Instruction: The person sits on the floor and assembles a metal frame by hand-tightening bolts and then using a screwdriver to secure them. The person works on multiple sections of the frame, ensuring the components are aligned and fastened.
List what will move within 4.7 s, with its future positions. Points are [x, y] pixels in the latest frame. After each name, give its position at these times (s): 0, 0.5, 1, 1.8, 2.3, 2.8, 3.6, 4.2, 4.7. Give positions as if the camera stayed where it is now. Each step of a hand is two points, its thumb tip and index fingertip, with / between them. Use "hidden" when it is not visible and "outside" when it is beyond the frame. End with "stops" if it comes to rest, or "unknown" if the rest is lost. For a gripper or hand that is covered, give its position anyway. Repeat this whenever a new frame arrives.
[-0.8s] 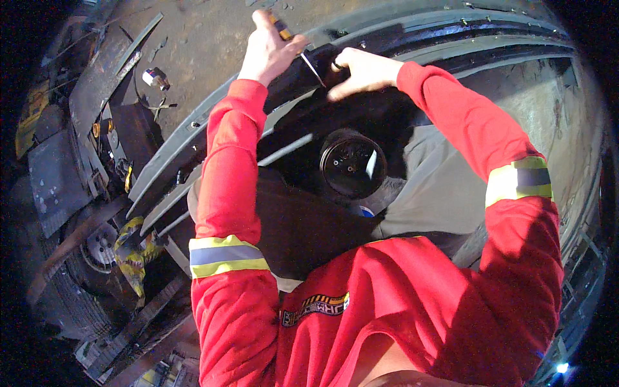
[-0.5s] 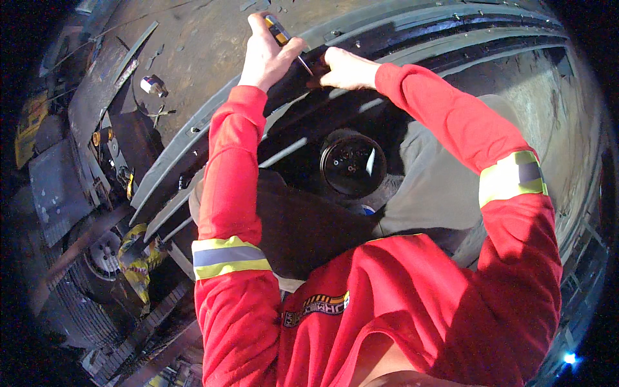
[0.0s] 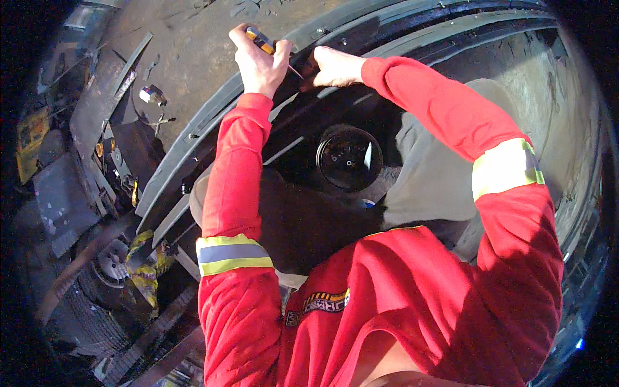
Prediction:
screwdriver with orange and black handle: [272, 51] [285, 58] [283, 52] [283, 53] [273, 49] [248, 36] [198, 157] [218, 147] [280, 120]
left hand: [284, 38]/[249, 28] [281, 38]/[249, 32] [287, 38]/[252, 29] [299, 48]/[268, 31] [279, 34]/[249, 23] [246, 16]/[210, 17] [175, 153]/[172, 163] [207, 145]/[186, 148] [279, 115]/[252, 114]
right hand: [309, 86]/[309, 78] [303, 81]/[309, 70] [315, 70]/[317, 65] [310, 74]/[315, 69] [321, 74]/[315, 72] [403, 64]/[395, 66] [309, 112]/[321, 95] [346, 113]/[339, 101] [349, 108]/[330, 102]

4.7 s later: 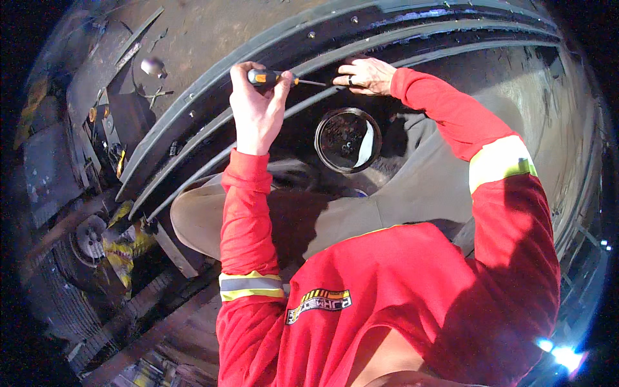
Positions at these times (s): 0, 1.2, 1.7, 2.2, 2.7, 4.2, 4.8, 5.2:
screwdriver with orange and black handle: [288, 79] [298, 70] [305, 67] [316, 53] [320, 56] [311, 63] [313, 70] outside
left hand: [288, 74]/[261, 70] [302, 65]/[274, 59] [308, 62]/[289, 50] [328, 52]/[308, 35] [328, 56]/[309, 42] [323, 59]/[307, 44] [321, 74]/[303, 58] [247, 0]/outside
right hand: [352, 89]/[334, 81] [346, 85]/[328, 81] [345, 91]/[328, 80] [346, 93]/[332, 84] [330, 92]/[332, 80] [340, 72]/[319, 74] [335, 72]/[315, 75] [328, 78]/[321, 83]

